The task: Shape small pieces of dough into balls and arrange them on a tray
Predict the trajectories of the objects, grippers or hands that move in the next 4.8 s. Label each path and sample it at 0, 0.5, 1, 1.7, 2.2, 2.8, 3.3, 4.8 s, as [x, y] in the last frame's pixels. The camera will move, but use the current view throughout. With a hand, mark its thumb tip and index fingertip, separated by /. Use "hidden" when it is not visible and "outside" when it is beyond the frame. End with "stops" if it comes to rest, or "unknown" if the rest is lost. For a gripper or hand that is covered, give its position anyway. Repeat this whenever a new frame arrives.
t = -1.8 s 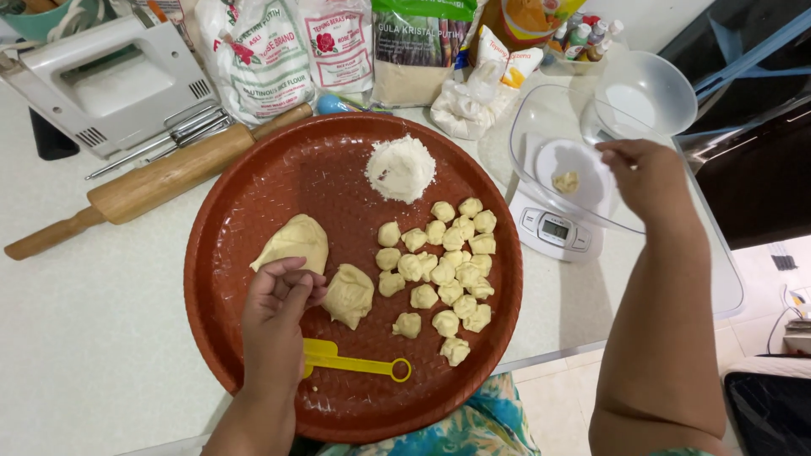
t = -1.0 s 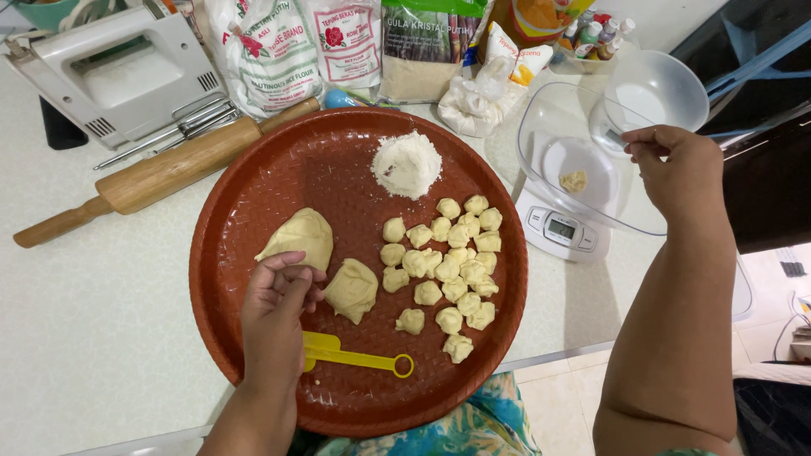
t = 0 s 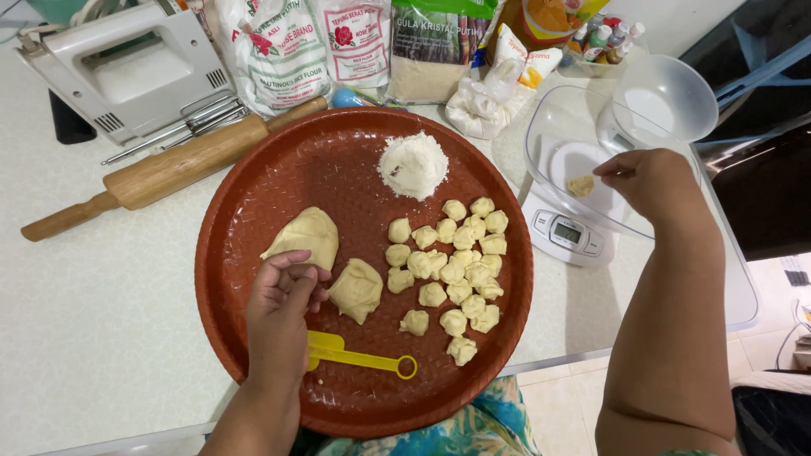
small dough ball: [580, 186] [584, 177] [466, 275] [391, 332] [393, 326] [393, 371] [397, 338] [396, 346]
left hand: [310, 273]/[311, 257] [309, 273]/[308, 258] [385, 305]/[395, 279] [394, 345]/[397, 287] [385, 319]/[394, 304] [395, 358]/[398, 288] [403, 350]/[405, 327] [407, 344]/[409, 320]
right hand: [609, 180]/[599, 178] [588, 181]/[591, 172] [482, 281]/[473, 264] [407, 337]/[393, 320] [410, 335]/[393, 314] [401, 369]/[378, 338] [411, 348]/[414, 333] [409, 357]/[411, 346]

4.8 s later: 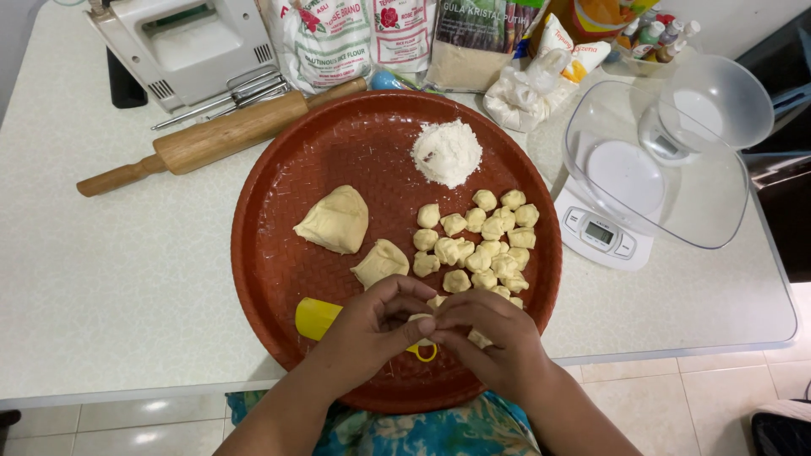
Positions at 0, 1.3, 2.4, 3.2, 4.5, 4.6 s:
yellow plastic spatula: [329, 322] [329, 322] [329, 322] [352, 347] [356, 306] [352, 306]
small dough ball: [421, 324] [424, 321] [537, 270] [524, 269] stops
smaller flat slab of dough: [380, 263] [380, 263] [380, 263] [387, 271] [349, 283] [351, 282]
left hand: [432, 323]/[435, 301] [434, 327]/[445, 312] [365, 269]/[371, 242] [371, 278]/[396, 232] [366, 298]/[341, 273] [366, 298]/[341, 273]
right hand: [434, 335]/[436, 325] [444, 339]/[435, 321] [550, 268]/[547, 251] [403, 359]/[372, 331] [419, 346]/[393, 285] [421, 347]/[388, 287]

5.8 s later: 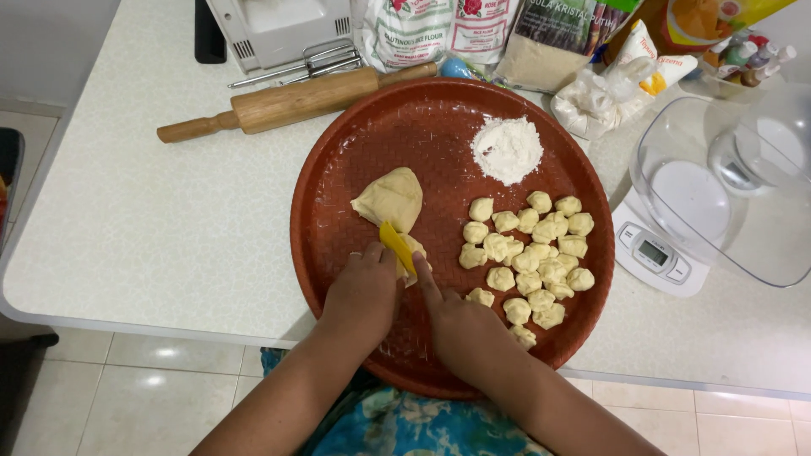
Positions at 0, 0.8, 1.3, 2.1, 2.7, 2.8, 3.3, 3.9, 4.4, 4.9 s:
yellow plastic spatula: [409, 261] [415, 280] [405, 266] [440, 285] [451, 289] [459, 283] [450, 271] [424, 281] [425, 283] [396, 288]
small dough piece: hidden hidden hidden [364, 267] [370, 267] [377, 265] [384, 263] [380, 277] [380, 277] hidden
left hand: [401, 279]/[391, 259] [396, 280]/[391, 253] [397, 278]/[386, 267] [385, 281]/[365, 245] [395, 275]/[366, 263] [404, 277]/[372, 262] [383, 265]/[393, 248] [383, 284]/[374, 290] [382, 287]/[377, 277] [376, 288]/[375, 269]
right hand: [444, 321]/[419, 257] [460, 344]/[426, 283] [443, 323]/[412, 265] [486, 342]/[452, 273] [480, 337]/[463, 271] [485, 337]/[473, 272] [485, 324]/[460, 260] [469, 337]/[437, 278] [456, 334]/[438, 270] [446, 360]/[408, 292]

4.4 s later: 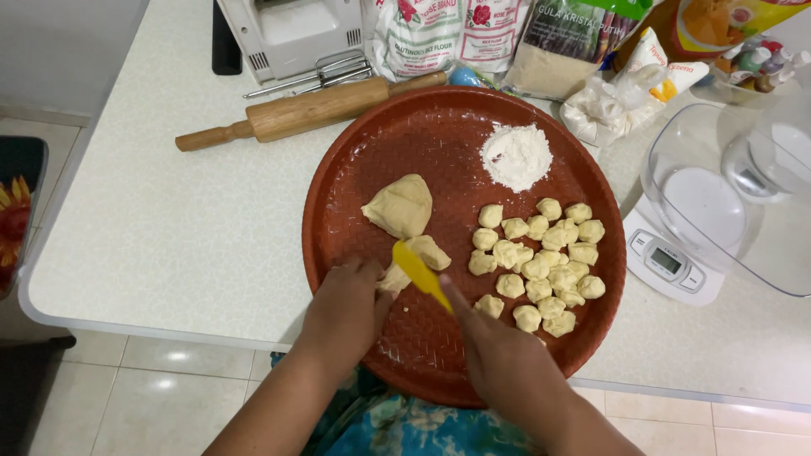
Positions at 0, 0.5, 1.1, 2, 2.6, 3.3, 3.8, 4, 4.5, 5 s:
yellow plastic spatula: [433, 288] [405, 292] [417, 301] [429, 324] [425, 334] stops
small dough piece: [389, 281] hidden hidden [371, 265] [480, 314] [736, 217] [713, 204] stops
left hand: [391, 291]/[385, 281] [384, 293]/[384, 274] [382, 288]/[380, 291] [377, 270]/[385, 261] [477, 310]/[483, 305] [416, 257]/[417, 238] [417, 258]/[417, 239] [417, 257]/[417, 240] stops
right hand: [464, 339]/[446, 275] [454, 365]/[416, 296] [462, 371]/[430, 304] [455, 349]/[437, 301] [485, 320]/[475, 299] [762, 215]/[749, 206] outside outside outside outside

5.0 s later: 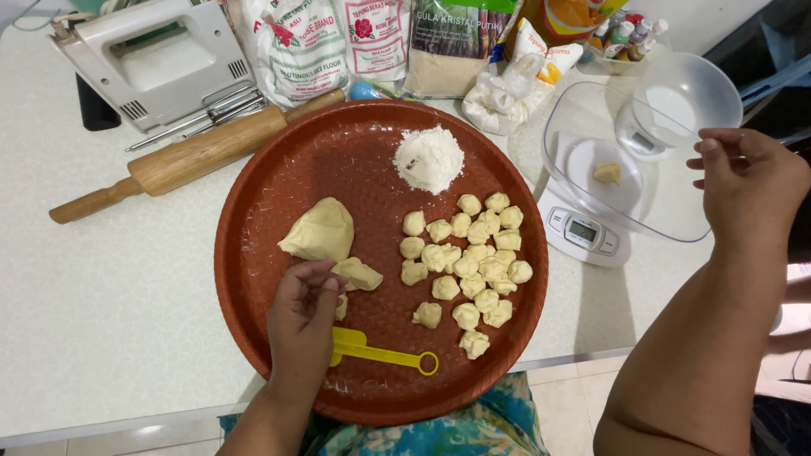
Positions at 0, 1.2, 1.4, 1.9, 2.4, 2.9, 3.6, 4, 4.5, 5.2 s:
yellow plastic spatula: [374, 353] [374, 353] [374, 353] [374, 353] [365, 351] [370, 343] [360, 309] [346, 296] [362, 304] [361, 311]
small dough piece: [607, 172] [575, 196] [489, 269] stops
small dough piece: [341, 307] [341, 307] [341, 307] [331, 293] [305, 284] [287, 286] [324, 302] [330, 300] [325, 303] [320, 297]
left hand: [330, 282]/[333, 265] [321, 280]/[323, 266] [305, 286]/[310, 265] [337, 311]/[328, 279] [313, 290]/[313, 265] [289, 296]/[287, 266] [327, 308]/[324, 299] [327, 306]/[328, 305] [325, 311]/[320, 306] [308, 305]/[295, 268]
right hand: [710, 141]/[698, 138] [574, 217]/[575, 188] [495, 282]/[483, 257] [419, 353]/[385, 341] [390, 366]/[376, 338] [406, 379]/[380, 347] [405, 358]/[372, 302] [388, 339]/[363, 299] [411, 348]/[384, 304] [382, 330]/[374, 306]

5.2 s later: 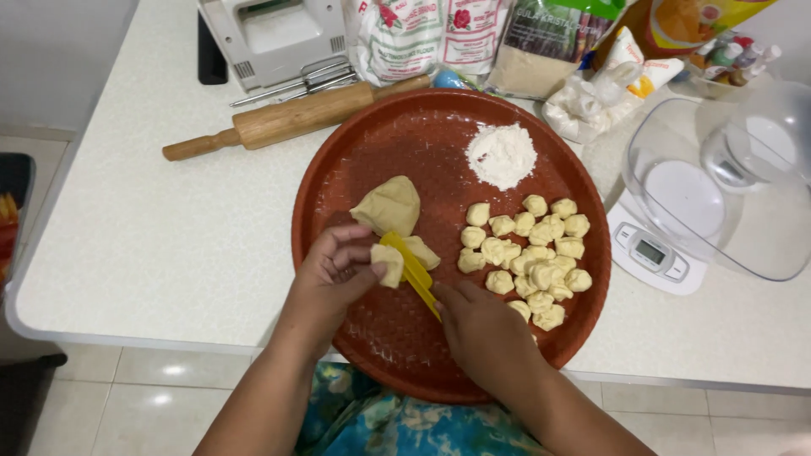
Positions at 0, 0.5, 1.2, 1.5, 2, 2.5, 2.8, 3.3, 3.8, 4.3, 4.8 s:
small dough piece: [388, 263] [595, 211] [694, 214] [694, 214] [694, 214] [694, 214] [694, 214] [691, 212] [739, 180] [568, 249] [568, 249]
left hand: [380, 267]/[371, 232] [415, 256]/[405, 227] [401, 252]/[397, 229] [399, 251]/[396, 230] [397, 251]/[394, 229] [396, 250]/[393, 229] [397, 250]/[395, 228] [398, 250]/[395, 228] [396, 249]/[393, 228] [384, 251]/[387, 228] [371, 226]/[385, 205]
right hand: [440, 306]/[434, 283] [611, 224]/[618, 198] outside outside outside outside/[803, 162] outside/[795, 165] [680, 221]/[694, 205] [753, 183]/[772, 171] [596, 237]/[589, 217] [448, 329]/[425, 296]

